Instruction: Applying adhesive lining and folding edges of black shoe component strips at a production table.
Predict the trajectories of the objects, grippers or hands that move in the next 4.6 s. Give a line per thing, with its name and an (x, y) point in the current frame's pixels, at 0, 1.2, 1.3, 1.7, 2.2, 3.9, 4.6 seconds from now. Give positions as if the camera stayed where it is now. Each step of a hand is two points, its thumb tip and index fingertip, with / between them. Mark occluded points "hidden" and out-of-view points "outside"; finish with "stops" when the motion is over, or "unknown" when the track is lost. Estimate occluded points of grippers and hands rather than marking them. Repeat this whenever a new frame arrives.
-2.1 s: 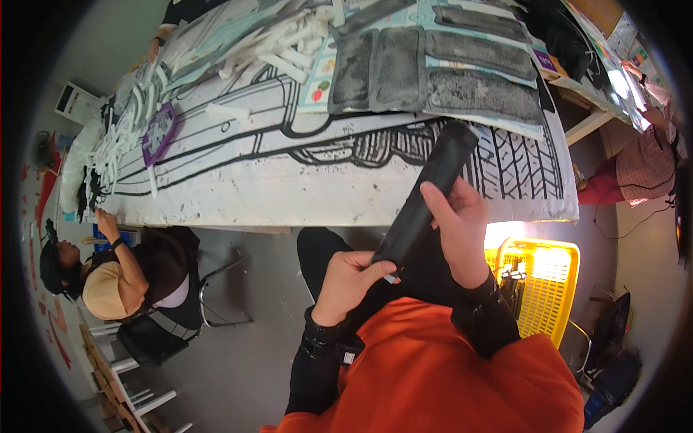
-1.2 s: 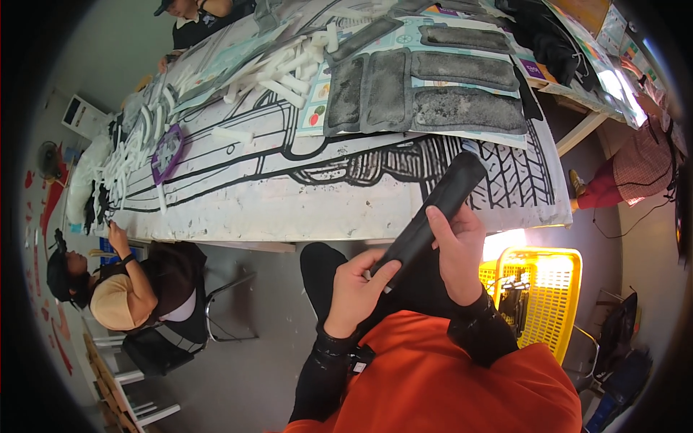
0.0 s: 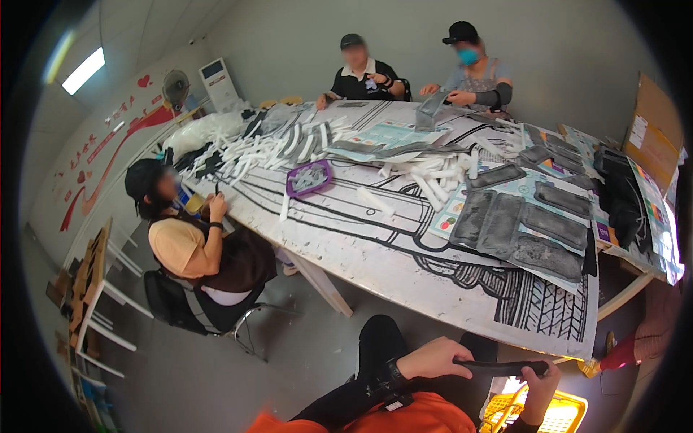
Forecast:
black strip with grey lining and white foam: hidden hidden hidden hidden hidden (306, 140) (279, 93)
left hand: (468, 374)/(469, 361) (374, 296)/(379, 288) (344, 276)/(348, 269) (218, 185)/(220, 180) (245, 172)/(244, 171) (296, 141)/(292, 135) (266, 82)/(261, 76)
right hand: (525, 371)/(533, 360) (574, 429)/outside (570, 421)/(576, 428) (530, 311)/(533, 302) (471, 297)/(471, 291) (471, 305)/(469, 301) (467, 297)/(466, 298)

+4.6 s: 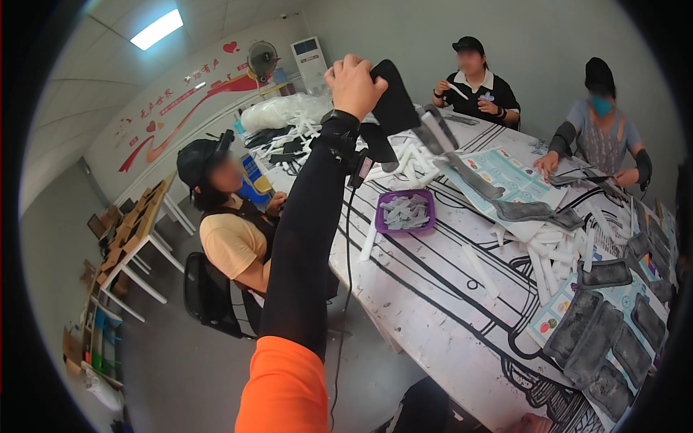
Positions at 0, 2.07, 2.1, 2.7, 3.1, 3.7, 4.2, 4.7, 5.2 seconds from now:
black strip with grey lining and white foam: (393, 97) (431, 230) (425, 229) (434, 163) (414, 166) (468, 214) (496, 302) (497, 306) (482, 304)
black strip with grey lining and white foam: (378, 143) (366, 302) (365, 305) (430, 256) (414, 243) (448, 262) (478, 273) stops
black strip with grey lining and white foam: (435, 130) (484, 350) (484, 355) (495, 399) (504, 418) (506, 429) outside (501, 427) (503, 428)
left hand: (376, 79)/(370, 69) (373, 163)/(381, 147) (369, 162)/(378, 148) (407, 140)/(397, 133) (384, 142)/(378, 140) (459, 206)/(454, 196) (474, 332)/(480, 318) (474, 341)/(487, 326) (482, 336)/(485, 331)
right hand: (528, 414)/(528, 414) (486, 353)/(488, 346) (486, 355)/(487, 348) (500, 401)/(502, 391) (509, 419)/(512, 410) (510, 431)/(513, 422) outside/(516, 424) (505, 428)/(508, 418) (506, 429)/(509, 419)

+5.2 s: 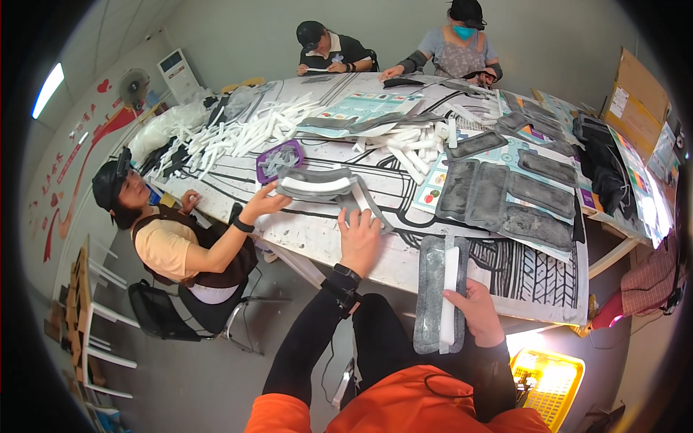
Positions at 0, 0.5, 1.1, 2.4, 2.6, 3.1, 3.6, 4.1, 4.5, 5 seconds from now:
black strip with grey lining and white foam: (363, 204) (343, 199) (348, 200) stops
black strip with grey lining and white foam: (442, 294) (447, 298) (448, 275) (447, 295) (447, 292) (447, 290) (441, 291) (440, 295) (438, 294) (436, 290)
left hand: (376, 229)/(375, 223) (315, 223)/(312, 209) (429, 332)/(437, 292) (420, 313)/(436, 298) (427, 304)/(429, 294) (428, 295)/(419, 272) (434, 312)/(448, 295) (437, 313)/(444, 301) (437, 309)/(445, 296) (437, 306)/(443, 292)
right hand: (445, 293)/(442, 285) (450, 295)/(449, 293) (447, 282)/(448, 281) (468, 322)/(466, 301) (468, 312)/(472, 300) (467, 297)/(479, 291) (467, 297)/(478, 287) (467, 299)/(478, 286) (466, 297)/(479, 285) (455, 301)/(466, 295)

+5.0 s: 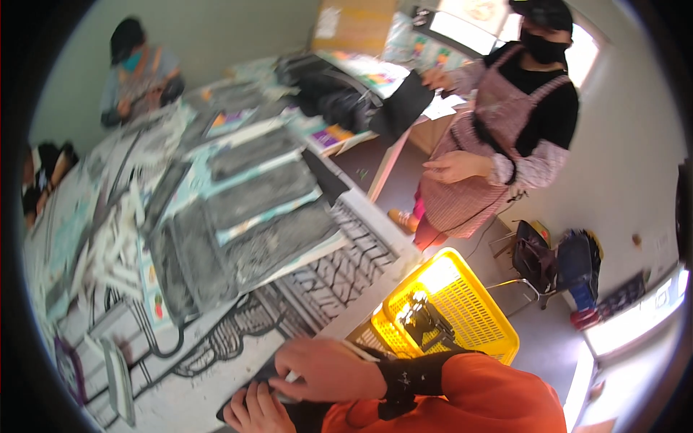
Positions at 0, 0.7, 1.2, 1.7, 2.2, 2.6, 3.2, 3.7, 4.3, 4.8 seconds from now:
black strip with grey lining and white foam: (254, 392) (289, 376) (340, 373) (335, 364) (321, 363) (369, 350) (328, 344) (265, 365) (265, 355) (298, 359)
left hand: (274, 398)/(262, 385) (302, 394)/(280, 390) (281, 418)/(251, 402) (357, 383)/(333, 354) (328, 378)/(319, 366) (315, 382)/(308, 369) (320, 366)/(319, 357) (268, 374)/(274, 381) (273, 378)/(279, 384) (296, 382)/(297, 383)
right hand: (280, 386)/(284, 368) (281, 386)/(278, 389) (363, 371)/(365, 350) (365, 379)/(361, 361) (357, 369)/(354, 352) (393, 348)/(380, 333) (337, 349)/(335, 341) (511, 359)/(524, 351) (356, 331)/(336, 312) (311, 380)/(314, 370)

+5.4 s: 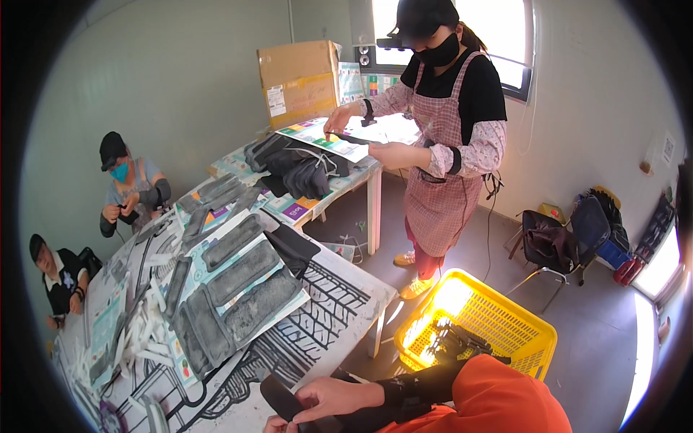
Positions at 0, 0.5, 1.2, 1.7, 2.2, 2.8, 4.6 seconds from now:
black strip with grey lining and white foam: (288, 405) (294, 408) (297, 409) (300, 407) (305, 412) (266, 429) (309, 412)
left hand: (293, 421)/(293, 420) (296, 422)/(295, 422) (300, 423)/(300, 422) (305, 422)/(303, 419) (305, 419)/(303, 417) outside (311, 432)/outside
right hand: (298, 419)/(306, 411) (301, 419)/(312, 412) (304, 418)/(316, 412) (309, 418)/(317, 412) (309, 416)/(318, 410) (314, 402)/(285, 387) (308, 414)/(304, 408)

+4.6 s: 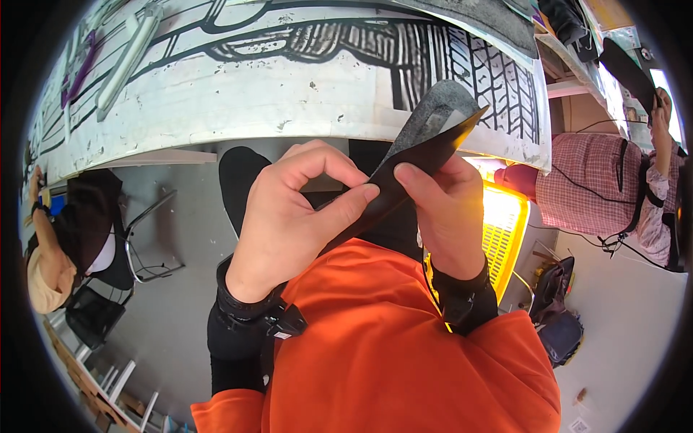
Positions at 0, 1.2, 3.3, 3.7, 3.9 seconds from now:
black strip with grey lining and white foam: (401, 168) (411, 159) (404, 163) (411, 161) (413, 163)
left hand: (361, 196)/(350, 193) (372, 177)/(367, 169) (377, 164)/(379, 149) (389, 155)/(391, 145) (389, 155)/(391, 144)
right hand: (395, 168)/(397, 153) (411, 149)/(414, 137) (416, 155)/(420, 134) (425, 152)/(424, 132) (427, 151)/(424, 132)

